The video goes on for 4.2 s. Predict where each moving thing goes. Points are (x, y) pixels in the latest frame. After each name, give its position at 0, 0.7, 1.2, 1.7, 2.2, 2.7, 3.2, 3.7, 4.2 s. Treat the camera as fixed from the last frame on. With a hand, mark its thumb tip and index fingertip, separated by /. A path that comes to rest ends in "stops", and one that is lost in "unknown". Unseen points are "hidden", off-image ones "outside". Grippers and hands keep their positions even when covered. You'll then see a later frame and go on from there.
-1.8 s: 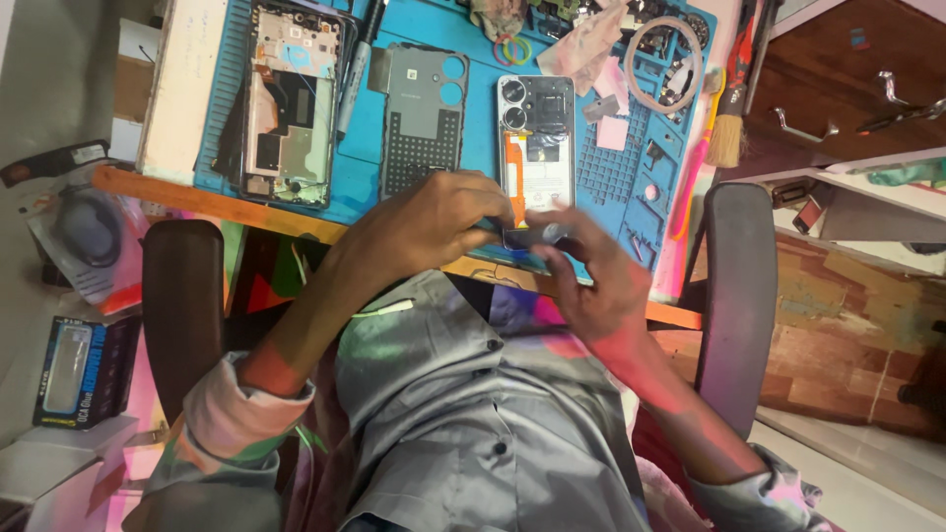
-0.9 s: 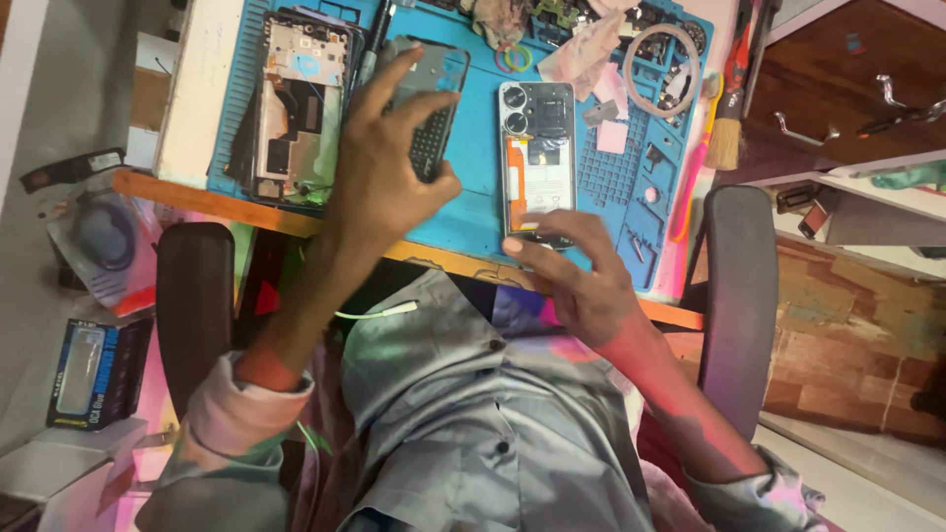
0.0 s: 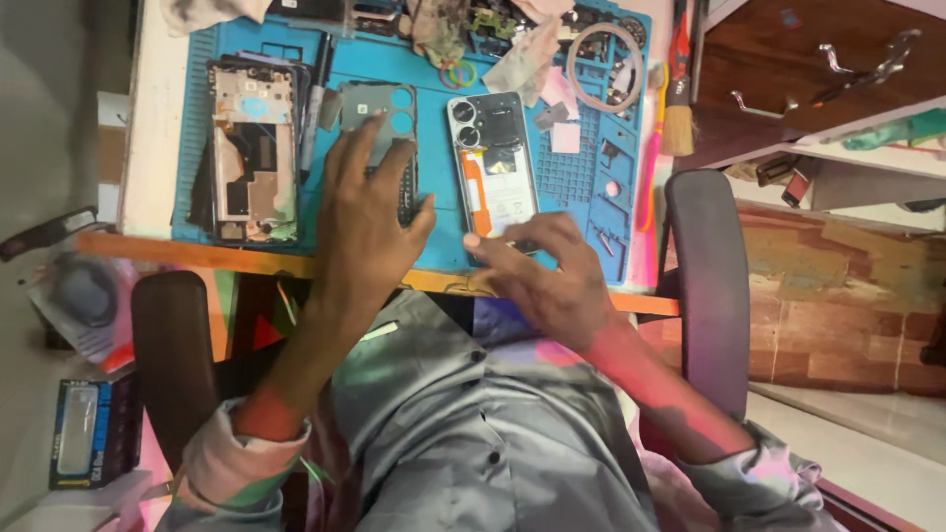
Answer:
opened phone with white battery and orange cable: (494, 173) (509, 189) (498, 178) stops
thin tape ring: (606, 68) (624, 70) (597, 121) (584, 112) stops
small precision screwdriver: hidden (544, 239) hidden hidden hidden hidden (489, 152) (466, 131) (507, 137)
left hand: (424, 200)/(408, 145) (583, 120)/(610, 109) (539, 168)/(550, 153) (458, 178)/(459, 159) (452, 174)/(453, 158) (422, 159)/(421, 143) (398, 172)/(394, 147) (405, 189)/(404, 157) (414, 189)/(414, 160)
right hand: (496, 274)/(469, 242) (535, 253)/(541, 214) (666, 47)/(667, 30) (645, 38)/(646, 30) (659, 26)/(657, 19) (558, 120)/(552, 112) (465, 161)/(449, 120) (440, 151)/(466, 69) (489, 149)/(511, 89)

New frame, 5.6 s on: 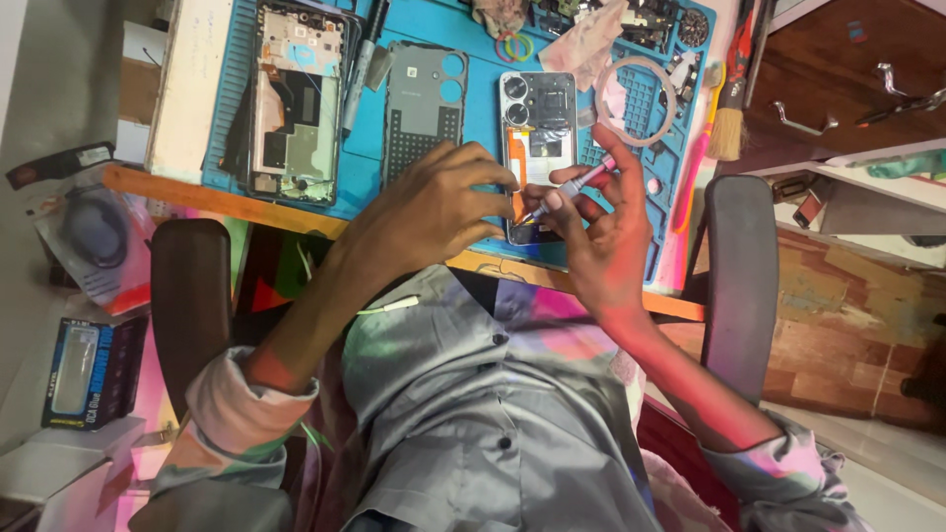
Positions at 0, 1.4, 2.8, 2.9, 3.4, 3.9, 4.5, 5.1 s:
small precision screwdriver: (571, 188) (583, 188) (569, 201) (564, 204) (534, 223) hidden hidden hidden
left hand: (491, 236)/(509, 216) (509, 235)/(506, 220) (495, 237)/(519, 196) (493, 235)/(517, 195) (482, 162)/(481, 144) (420, 119)/(413, 98) (455, 188)/(454, 126) (426, 123)/(417, 111)
right hand: (552, 198)/(601, 133) (558, 192)/(620, 132) (544, 211)/(591, 148) (543, 217)/(575, 159) (540, 235)/(526, 202) (523, 252)/(514, 217) (551, 238)/(520, 205) (593, 176)/(619, 134)

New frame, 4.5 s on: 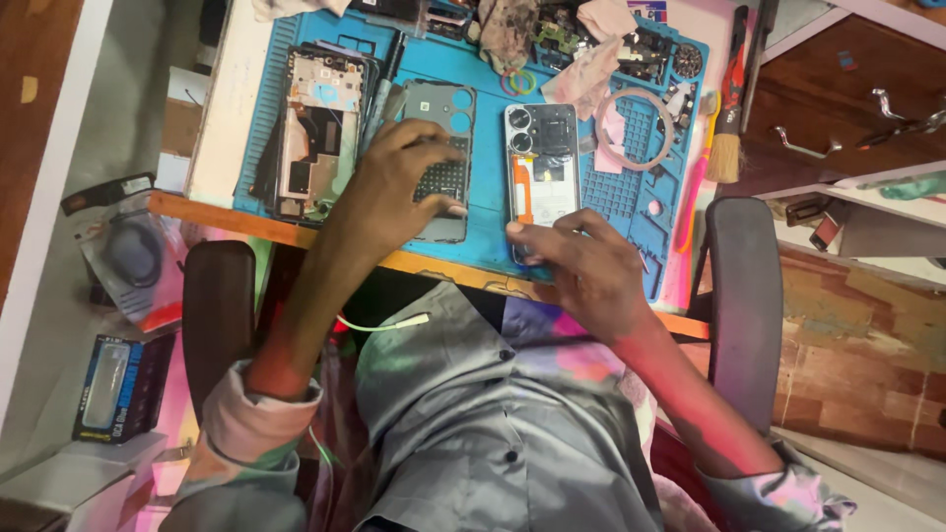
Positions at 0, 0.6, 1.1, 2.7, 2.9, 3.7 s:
grey phone back cover: (435, 160) (435, 160) (435, 169) (356, 79) (349, 88) (380, 131)
blue electric rotary tool: hidden hidden hidden hidden (879, 127) (538, 320)
left hand: (460, 212)/(458, 156) (432, 154)/(424, 143) (448, 192)/(391, 163) (375, 98)/(369, 91) (342, 112)/(339, 52) (478, 204)/(480, 129)
right hand: (549, 257)/(518, 226) (587, 199)/(609, 160) (464, 161)/(483, 164) unknown

